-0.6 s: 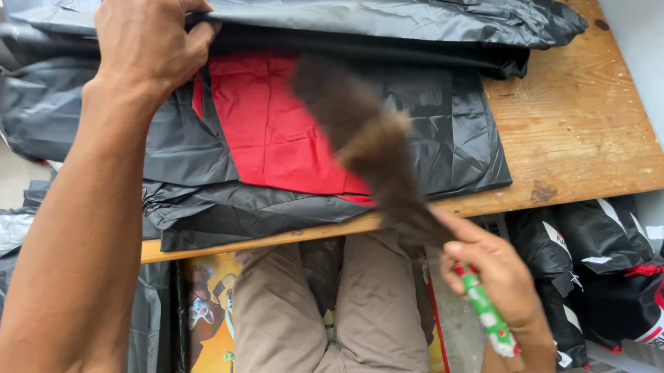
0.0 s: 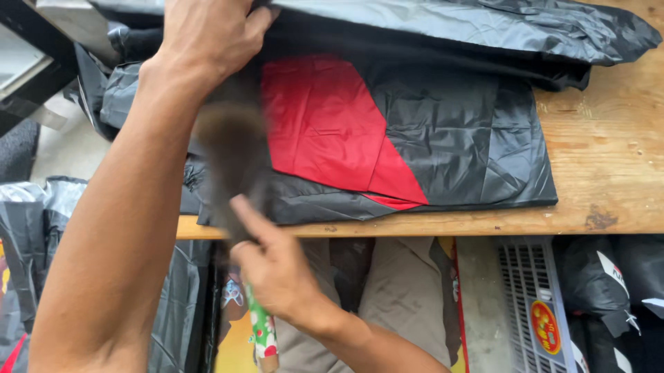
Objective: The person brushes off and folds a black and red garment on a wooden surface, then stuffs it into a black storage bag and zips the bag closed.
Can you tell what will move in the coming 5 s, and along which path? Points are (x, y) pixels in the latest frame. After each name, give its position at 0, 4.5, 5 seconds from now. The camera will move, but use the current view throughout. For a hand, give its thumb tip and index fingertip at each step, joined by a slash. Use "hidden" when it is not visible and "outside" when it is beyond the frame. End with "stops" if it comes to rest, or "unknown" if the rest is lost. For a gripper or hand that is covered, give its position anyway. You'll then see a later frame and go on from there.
black and red garment: (348, 119) hidden (347, 212)
feather duster with green floral handle: (241, 197) outside outside
right hand: (244, 256)/(240, 207) (518, 324)/(545, 334) outside/(546, 351)

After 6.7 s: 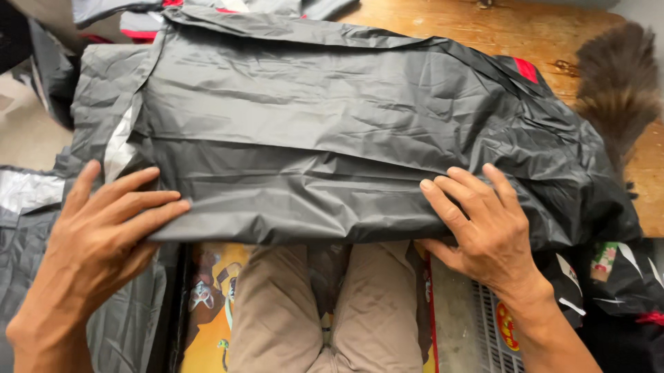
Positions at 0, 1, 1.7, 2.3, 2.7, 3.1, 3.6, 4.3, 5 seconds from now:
black and red garment: (332, 145) (310, 162) (310, 169) (279, 218) (275, 238) (292, 162) (256, 164) (276, 166) (301, 197)
left hand: (162, 238)/(184, 211) (66, 305)/(66, 223) (292, 290)/(283, 252) unknown
right hand: (426, 232)/(430, 192) (441, 282)/(427, 231) (386, 130)/(396, 70) (382, 144)/(379, 113) (387, 160)/(369, 148) (390, 128)/(387, 135) (381, 118)/(380, 109) (529, 294)/(555, 287) (485, 222)/(477, 200)

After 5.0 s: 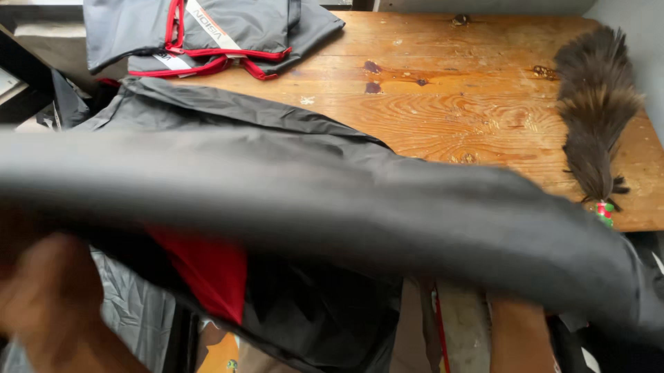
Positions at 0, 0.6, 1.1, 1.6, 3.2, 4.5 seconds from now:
black and red garment: (301, 212) (304, 164) (305, 179) (294, 168) (297, 82) (301, 155)
right hand: (479, 225)/(470, 205) (588, 175)/(612, 167) (537, 188)/(551, 167) (596, 173)/(605, 152) (489, 184)/(453, 138) (517, 152)/(485, 134)

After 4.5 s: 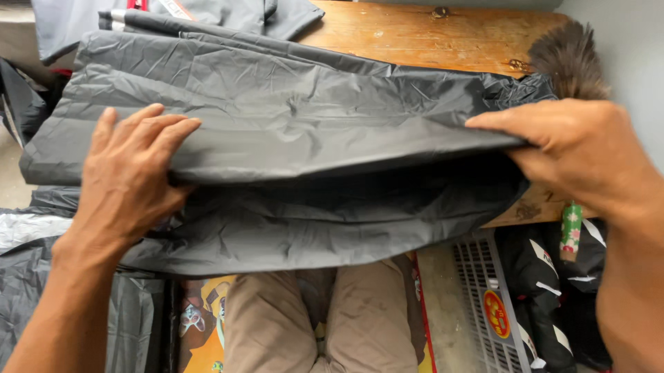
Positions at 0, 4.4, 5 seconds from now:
black and red garment: (290, 150) (343, 62) (311, 118)
left hand: (182, 195)/(195, 127) (266, 168)/(298, 48) (209, 150)/(216, 149)
right hand: (507, 145)/(477, 127) (535, 78)/(509, 19) (437, 168)/(398, 149)

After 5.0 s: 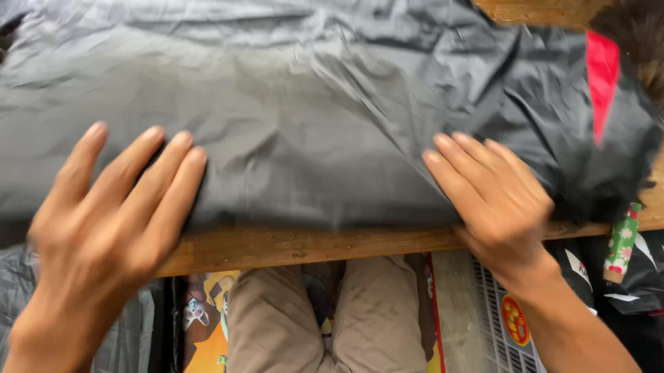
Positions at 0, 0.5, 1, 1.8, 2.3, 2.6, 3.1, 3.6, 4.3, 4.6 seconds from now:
black and red garment: (322, 124) (328, 177) (312, 177) (322, 170) (309, 110) (321, 125) (310, 140) (310, 153) (317, 161) (329, 158)
left hand: (188, 172)/(197, 169) (186, 138)/(200, 121) (212, 101)/(189, 85) (170, 98)/(171, 106) outside (126, 96)/(134, 91) (178, 209)/(146, 144) (187, 237)/(124, 193) (355, 271)/(341, 191) (355, 263)/(338, 203)
right hand: (483, 191)/(432, 163) (471, 124)/(427, 110) (396, 72)/(399, 51) (442, 53)/(435, 38) unknown

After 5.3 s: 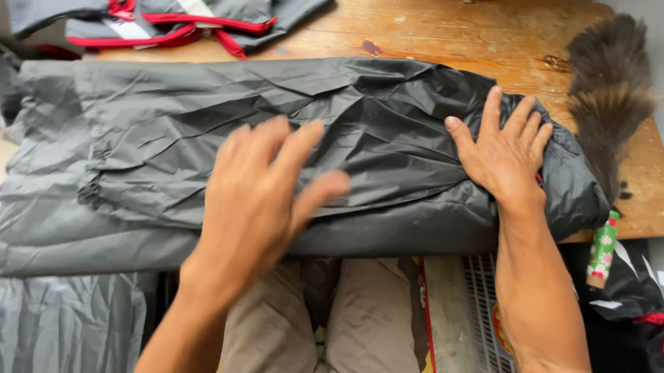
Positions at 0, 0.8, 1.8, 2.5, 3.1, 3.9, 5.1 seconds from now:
black and red garment: (311, 161) (308, 170) (316, 170) (302, 172) (328, 183) (323, 190) (311, 176)
left hand: (345, 197)/(319, 136) (332, 176)/(289, 72) (258, 177)/(212, 108) (289, 210)/(276, 114) (276, 249)/(286, 208) (233, 262)/(263, 231) (128, 262)/(187, 205)
right hand: (455, 127)/(502, 94) (451, 137)/(513, 90) (440, 142)/(483, 107) (410, 155)/(425, 92) (419, 239)/(437, 167) (474, 260)/(419, 219) (483, 257)/(450, 202)

